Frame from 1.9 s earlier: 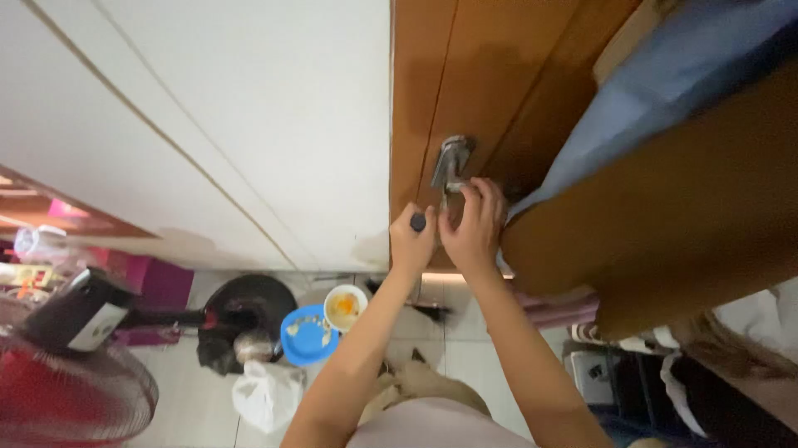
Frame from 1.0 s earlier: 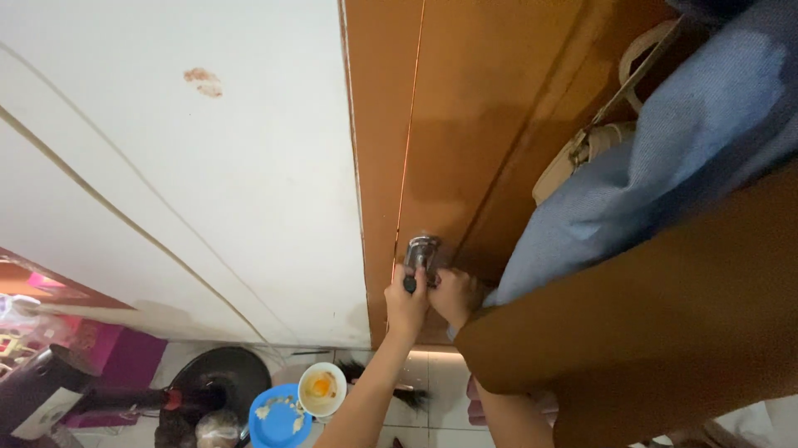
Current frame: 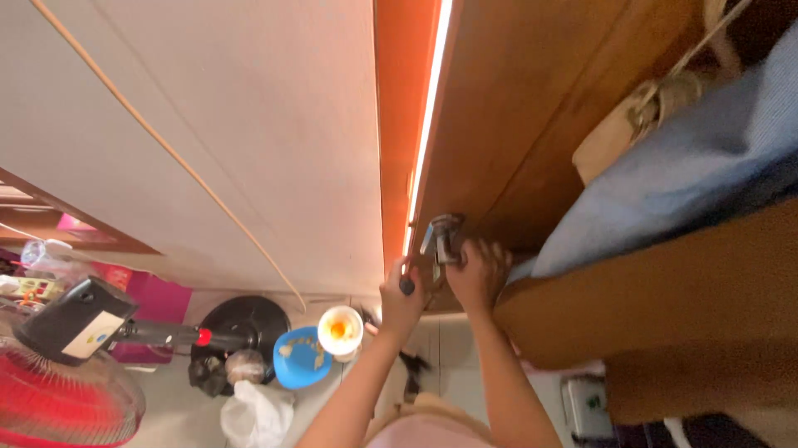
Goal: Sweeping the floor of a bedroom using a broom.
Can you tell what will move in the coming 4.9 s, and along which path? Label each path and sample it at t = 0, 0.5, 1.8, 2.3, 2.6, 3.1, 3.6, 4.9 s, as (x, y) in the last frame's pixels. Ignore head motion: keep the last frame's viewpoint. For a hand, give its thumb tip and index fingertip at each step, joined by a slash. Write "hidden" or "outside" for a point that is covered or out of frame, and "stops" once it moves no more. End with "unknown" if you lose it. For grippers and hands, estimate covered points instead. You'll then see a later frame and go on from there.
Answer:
broom with green handle and black bristles: (401, 353) (371, 368) outside outside outside outside outside (424, 443)
brown wooden door with metal handle: (530, 124) (565, 213) (715, 374) (694, 422) outside stops
left hand: (416, 268)/(412, 258) (421, 340)/(426, 319) outside outside outside outside outside outside
right hand: (450, 252)/(464, 257) (459, 319)/(483, 304) outside outside outside/(420, 447) outside (412, 439)/outside (400, 439)/(408, 447)

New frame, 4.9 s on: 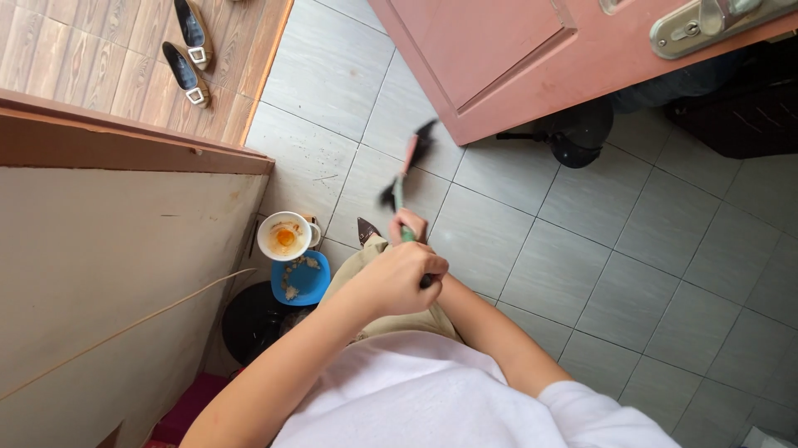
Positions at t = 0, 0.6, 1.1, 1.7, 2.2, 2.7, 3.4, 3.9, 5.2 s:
broom with green handle and black bristles: (400, 205) (351, 213) (325, 127) (247, 47) (302, 15) outside outside outside (254, 40)
left hand: (430, 283)/(428, 285) (396, 295)/(390, 297) (402, 205)/(395, 205) (366, 73)/(363, 75) (366, 39)/(366, 45) (358, 18)/(360, 22) outside outside outside
right hand: (394, 223)/(402, 218) (361, 230)/(367, 224) (339, 151)/(340, 148) (284, 83)/(280, 72) (321, 64)/(327, 57) (300, 16)/(305, 22) outside outside (321, 63)/(315, 55)

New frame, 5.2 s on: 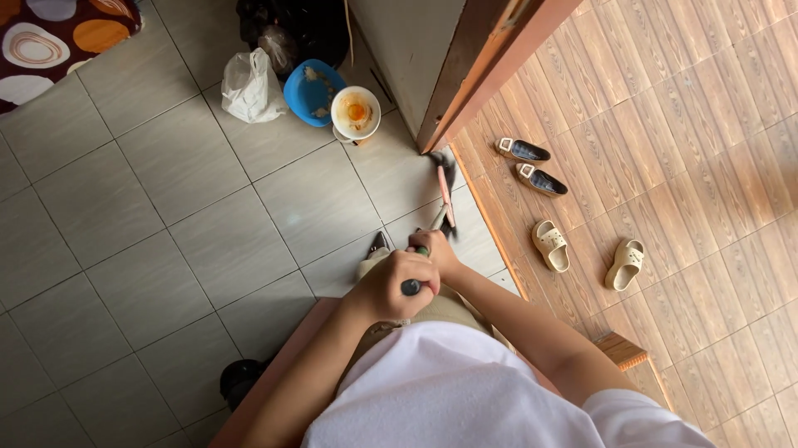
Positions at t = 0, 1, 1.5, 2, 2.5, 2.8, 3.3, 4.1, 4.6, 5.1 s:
broom with green handle and black bristles: (435, 225) (453, 225) (507, 237) (504, 244) (460, 230) (500, 233) (493, 237) (199, 245) (78, 234) (62, 247)
left hand: (429, 289)/(427, 294) (499, 291)/(498, 295) (485, 291)/(493, 293) (502, 295)/(504, 297) (510, 295)/(510, 295) (489, 292)/(494, 297) (465, 277)/(471, 280) (277, 236)/(279, 238) (127, 207)/(137, 215) outside/(5, 241)
right hand: (408, 252)/(418, 251) (428, 264)/(442, 267) (459, 253)/(470, 258) (465, 254)/(472, 259) (464, 249)/(456, 249) (459, 248)/(467, 253) (453, 262)/(461, 255) (286, 217)/(283, 227) (161, 194)/(150, 208) (145, 237)/(155, 237)

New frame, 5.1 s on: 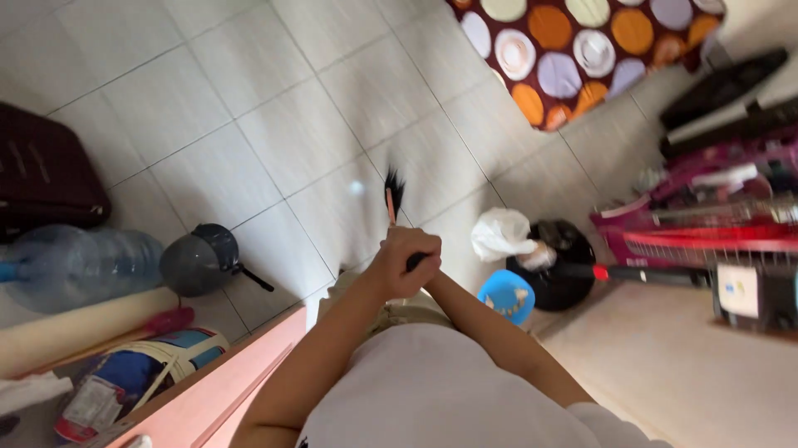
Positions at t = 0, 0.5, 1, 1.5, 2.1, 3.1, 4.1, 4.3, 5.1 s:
broom with green handle and black bristles: (393, 224) (244, 173) (123, 103) (71, 12) outside outside outside outside outside
left hand: (433, 260)/(423, 264) (271, 170)/(272, 181) (133, 95)/(135, 105) outside outside outside outside outside outside
right hand: (392, 245)/(391, 250) (277, 192)/(288, 196) (182, 146)/(193, 147) (148, 65)/(156, 69) (32, 16)/(40, 21) outside outside outside outside

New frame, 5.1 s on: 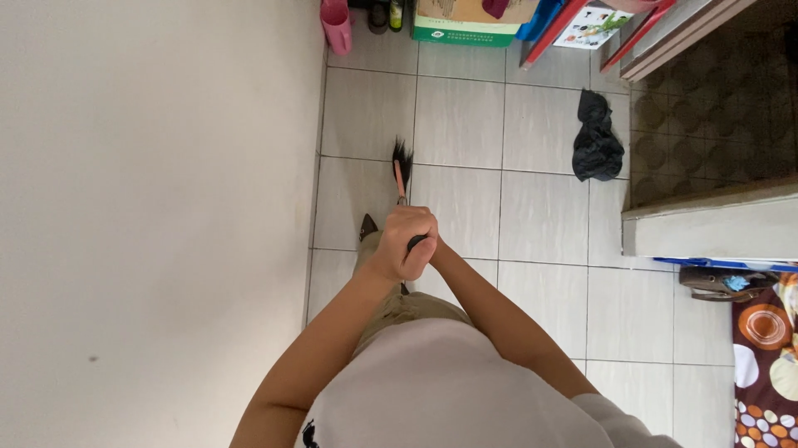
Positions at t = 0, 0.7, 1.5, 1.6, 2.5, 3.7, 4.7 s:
broom with green handle and black bristles: (403, 203) (349, 70) outside (438, 19) (458, 17) outside outside
left hand: (432, 238)/(423, 245) (393, 90)/(379, 92) (451, 11)/(438, 11) (451, 24)/(439, 21) outside outside (602, 38)/(597, 24)
right hand: (404, 220)/(406, 222) (352, 109)/(364, 117) (414, 52)/(414, 53) (433, 70)/(427, 69) (425, 61)/(426, 68) outside (581, 18)/(587, 24)

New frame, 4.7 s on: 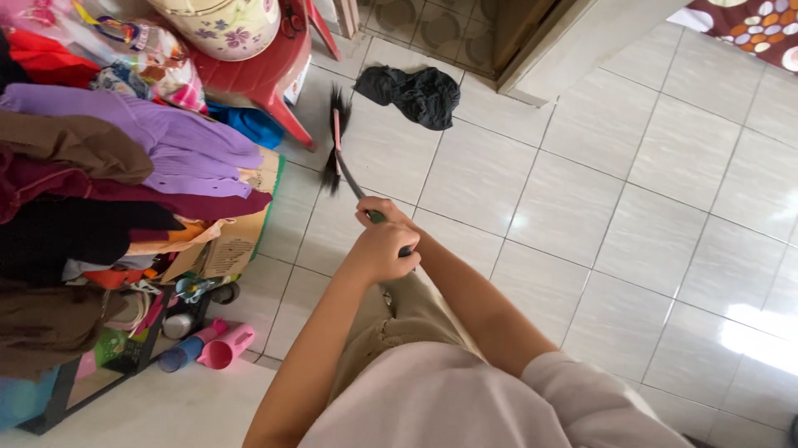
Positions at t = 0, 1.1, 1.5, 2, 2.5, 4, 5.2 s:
broom with green handle and black bristles: (355, 188) (362, 150) (473, 192) (477, 138) (582, 149) (633, 180) (690, 162)
left hand: (414, 257)/(398, 260) (403, 187)/(397, 196) (427, 211)/(426, 211) (482, 199)/(473, 202) (581, 153)/(574, 153) (626, 211)/(613, 207) (697, 133)/(682, 113)
right hand: (353, 216)/(362, 212) (407, 191)/(396, 189) (428, 199)/(434, 199) (460, 158)/(469, 166) (512, 158)/(514, 160) (569, 194)/(578, 200) (608, 147)/(611, 158)

